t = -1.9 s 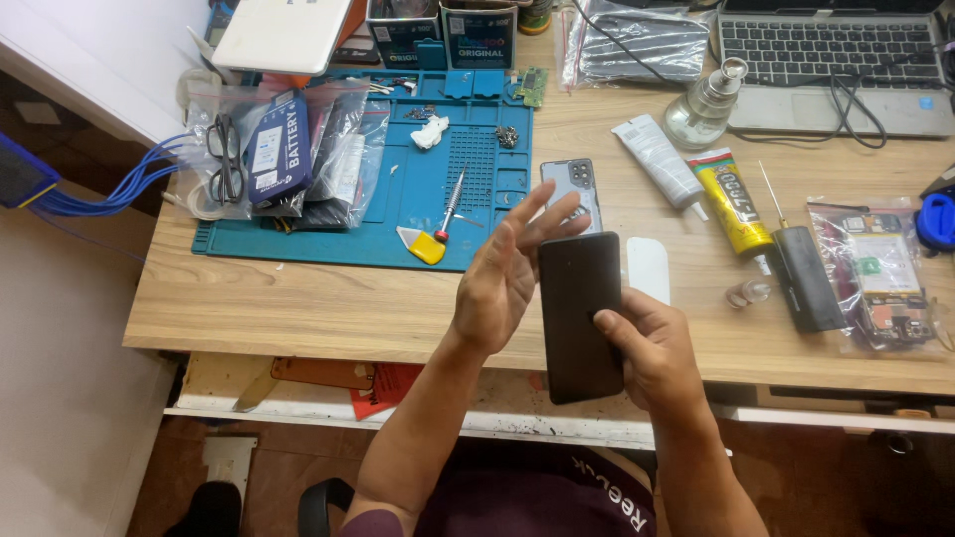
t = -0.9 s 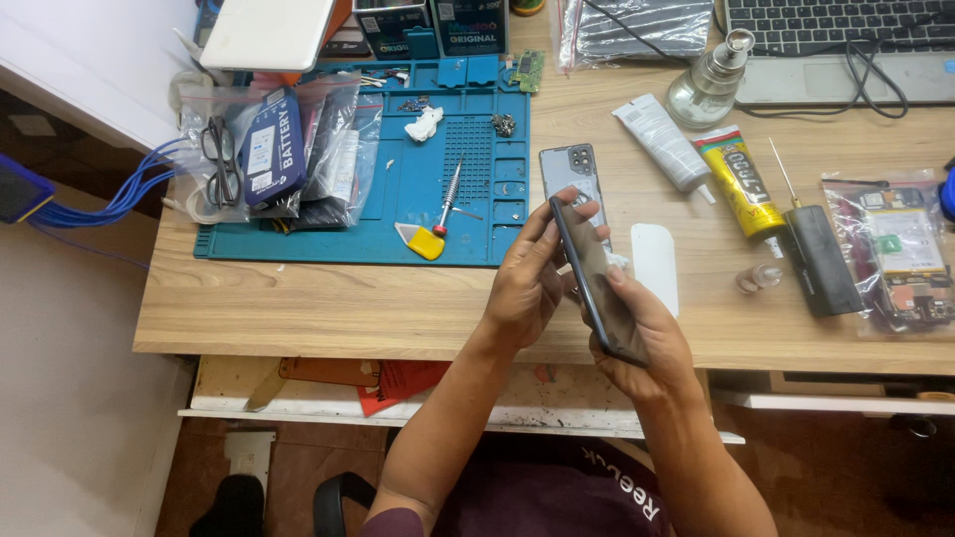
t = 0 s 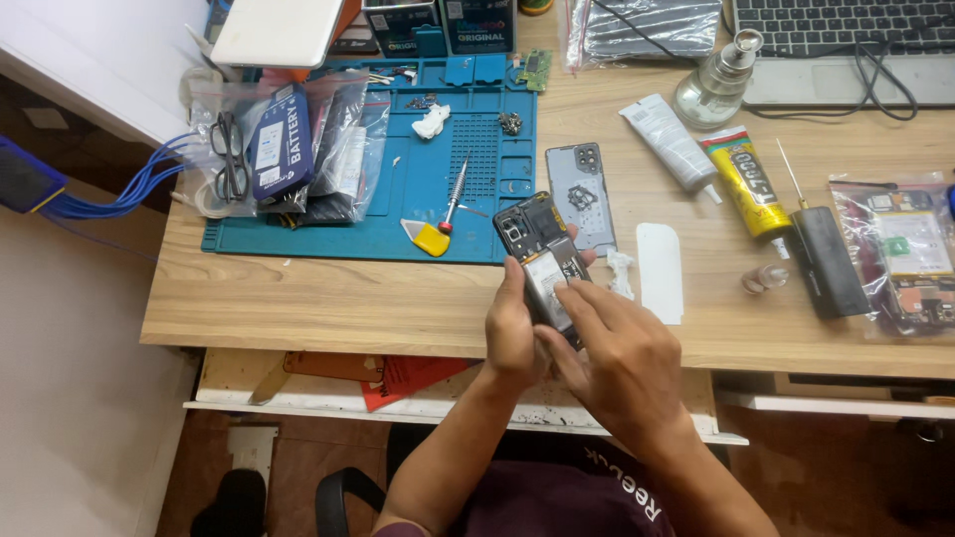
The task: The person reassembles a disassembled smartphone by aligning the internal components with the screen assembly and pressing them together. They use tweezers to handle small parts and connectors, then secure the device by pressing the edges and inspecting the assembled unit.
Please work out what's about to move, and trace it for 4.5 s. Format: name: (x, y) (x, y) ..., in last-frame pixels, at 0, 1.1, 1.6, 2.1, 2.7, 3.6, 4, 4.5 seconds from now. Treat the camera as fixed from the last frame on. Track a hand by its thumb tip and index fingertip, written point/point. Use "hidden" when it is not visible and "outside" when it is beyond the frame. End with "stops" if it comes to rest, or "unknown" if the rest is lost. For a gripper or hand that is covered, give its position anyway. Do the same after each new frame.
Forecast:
black smartphone with exposed internals: (549, 270) (562, 287) (558, 287) (558, 302) (554, 311) (553, 320) (563, 327) (547, 333)
left hand: (516, 278)/(560, 244) (528, 286)/(566, 252) (525, 279)/(563, 248) (524, 276)/(570, 265) (519, 285)/(558, 277) (526, 282)/(567, 286) (536, 285)/(577, 292) (505, 288)/(558, 293)
right hand: (541, 332)/(559, 297) (574, 330)/(607, 275) (600, 340)/(609, 274) (599, 347)/(608, 280) (596, 355)/(601, 290) (596, 362)/(599, 299) (606, 370)/(611, 304) (604, 315)/(607, 270)

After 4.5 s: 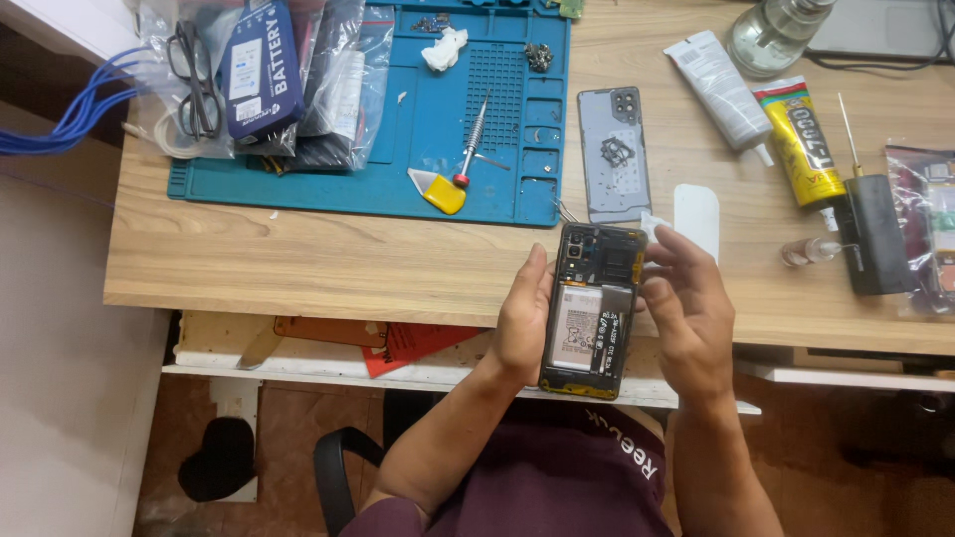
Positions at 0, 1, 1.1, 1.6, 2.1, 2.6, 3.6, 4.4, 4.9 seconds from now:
black smartphone with exposed internals: (592, 310) (611, 262) (608, 265) (620, 298) (633, 299) (628, 299) (614, 293) (631, 288) (620, 318)
left hand: (545, 258)/(606, 265) (591, 258)/(603, 225) (593, 265)/(604, 230) (595, 281)/(621, 258) (600, 290)/(626, 266) (599, 290)/(621, 266) (598, 285)/(611, 254) (587, 288)/(604, 248) (619, 306)/(585, 228)
right hand: (658, 292)/(660, 239) (636, 311)/(640, 246) (631, 317)/(637, 252) (668, 306)/(682, 240) (621, 286)/(653, 200) (614, 280)/(642, 199) (663, 295)/(688, 227) (613, 374)/(636, 302) (693, 373)/(623, 319)

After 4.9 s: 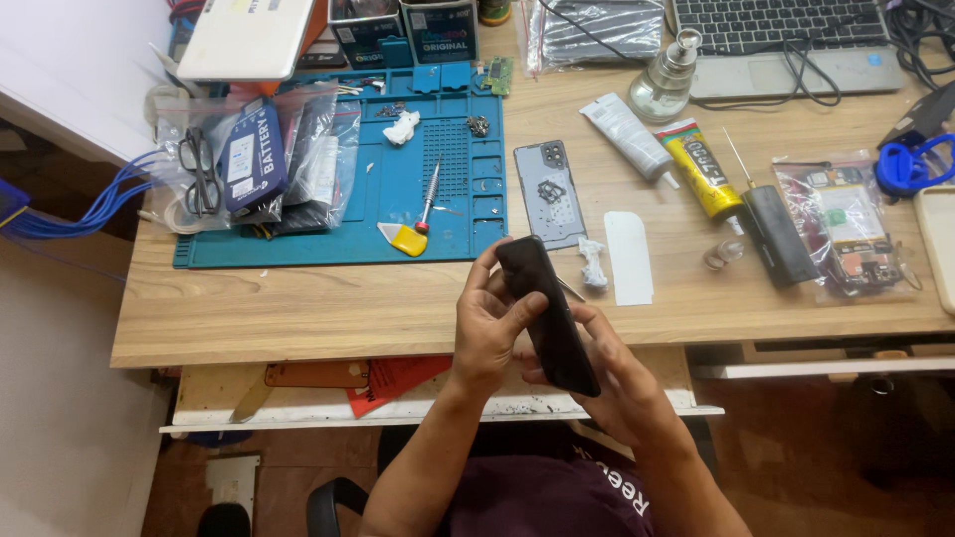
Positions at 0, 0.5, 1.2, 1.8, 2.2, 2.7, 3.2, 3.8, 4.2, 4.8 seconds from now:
black smartphone with exposed internals: (548, 316) (574, 286) (569, 153) stops
left hand: (545, 306)/(516, 249) (537, 261)/(536, 221) (509, 136)/(529, 112) stops
right hand: (604, 349)/(554, 319) (608, 278)/(547, 281) (609, 146)/(543, 158) (612, 152)/(541, 162) (612, 153)/(549, 154) stops

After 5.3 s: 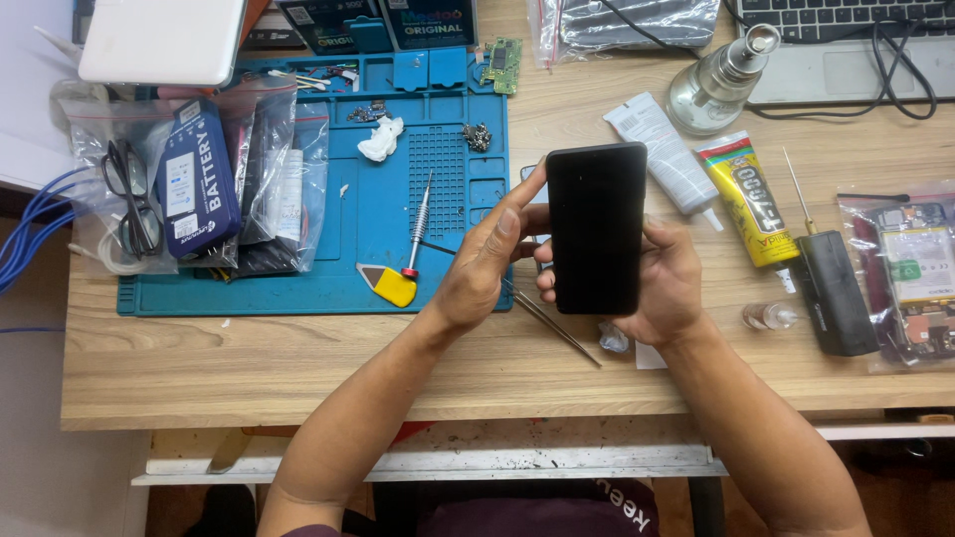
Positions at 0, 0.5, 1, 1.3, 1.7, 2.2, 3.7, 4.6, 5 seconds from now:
black smartphone with exposed internals: (597, 230) (596, 230) (596, 230) (596, 230) (596, 229) (596, 230) (559, 242) stops
left hand: (513, 223)/(554, 172) (516, 223)/(554, 173) (516, 225)/(554, 174) (516, 225)/(553, 175) (516, 224)/(554, 174) (518, 224)/(555, 173) (534, 216)/(540, 194) (525, 208)/(538, 219) (506, 199)/(537, 213)
right hand: (655, 224)/(563, 225) (653, 226)/(562, 226) (651, 226)/(560, 226) (652, 226)/(562, 226) (652, 227)/(562, 225) (655, 229)/(565, 227) (550, 287)/(578, 211) (552, 287)/(570, 233) (552, 288)/(573, 231)

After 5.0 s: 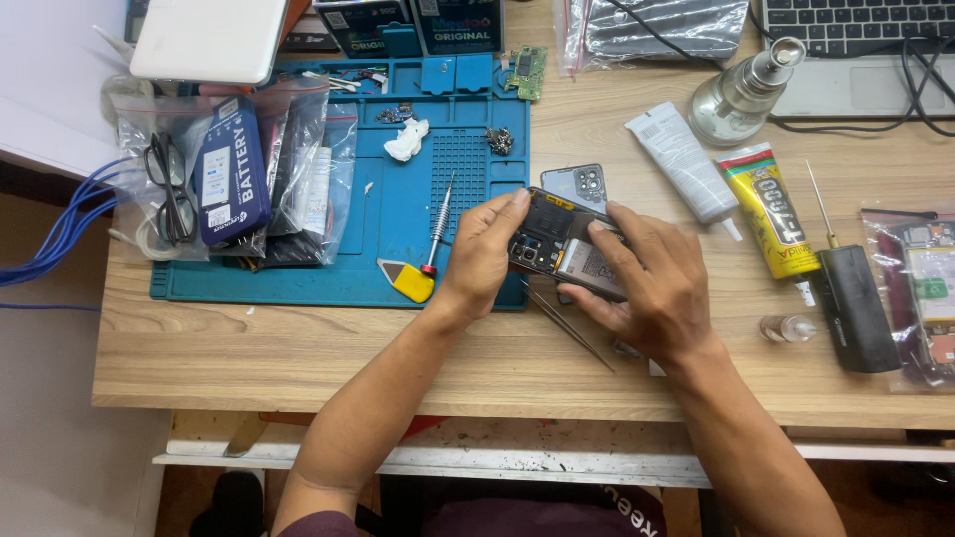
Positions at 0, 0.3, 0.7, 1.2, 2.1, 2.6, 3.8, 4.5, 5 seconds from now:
black smartphone with exposed internals: (576, 249) (577, 245) (598, 230) (562, 212) (532, 234) (530, 236) (547, 205) (552, 202) (560, 212)
left hand: (527, 200)/(557, 215) (511, 193)/(556, 210) (600, 258)/(592, 225) (533, 215)/(529, 193) (555, 218)/(531, 196) (550, 216)/(529, 202) (546, 223)/(528, 189) (545, 221)/(528, 194) (557, 236)/(545, 205)
right hand: (569, 288)/(592, 233) (569, 287)/(602, 230) (586, 269)/(651, 204) (692, 242)/(660, 203) (592, 300)/(587, 250) (583, 309)/(579, 254) (632, 255)/(623, 239) (599, 289)/(622, 206) (642, 248)/(615, 226)

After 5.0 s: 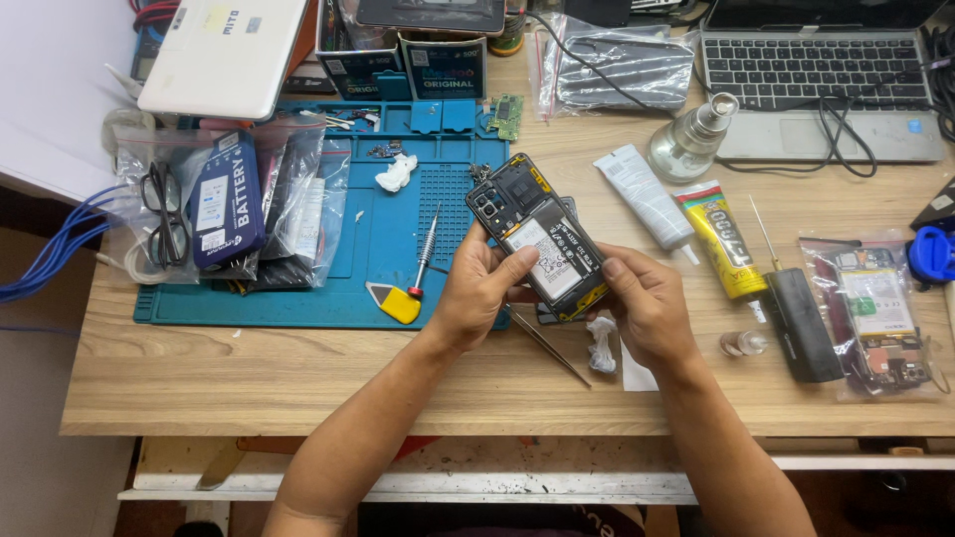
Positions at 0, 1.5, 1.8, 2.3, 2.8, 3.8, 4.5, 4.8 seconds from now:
black smartphone with exposed internals: (539, 237) (447, 196) (451, 203) (449, 211) (512, 366) (548, 393) (536, 379) (525, 381)
crumpled white tissue: (601, 345) (619, 255) (611, 230) stops
metal tweezers: (548, 346) (548, 346) (535, 347) (659, 303) (646, 318) stops
left hand: (537, 256)/(525, 230) (372, 201)/(434, 188) (381, 206)/(440, 194) (383, 213)/(433, 202) (489, 383)/(501, 365) (503, 432)/(480, 363) (496, 422)/(472, 346) (484, 423)/(458, 350)
right hand: (613, 270)/(588, 251) (614, 266)/(612, 255) (540, 374)/(549, 354) (670, 331)/(671, 321) (550, 448)/(546, 424) (595, 441)/(579, 428) (599, 428)/(567, 412) (489, 312)/(471, 315)

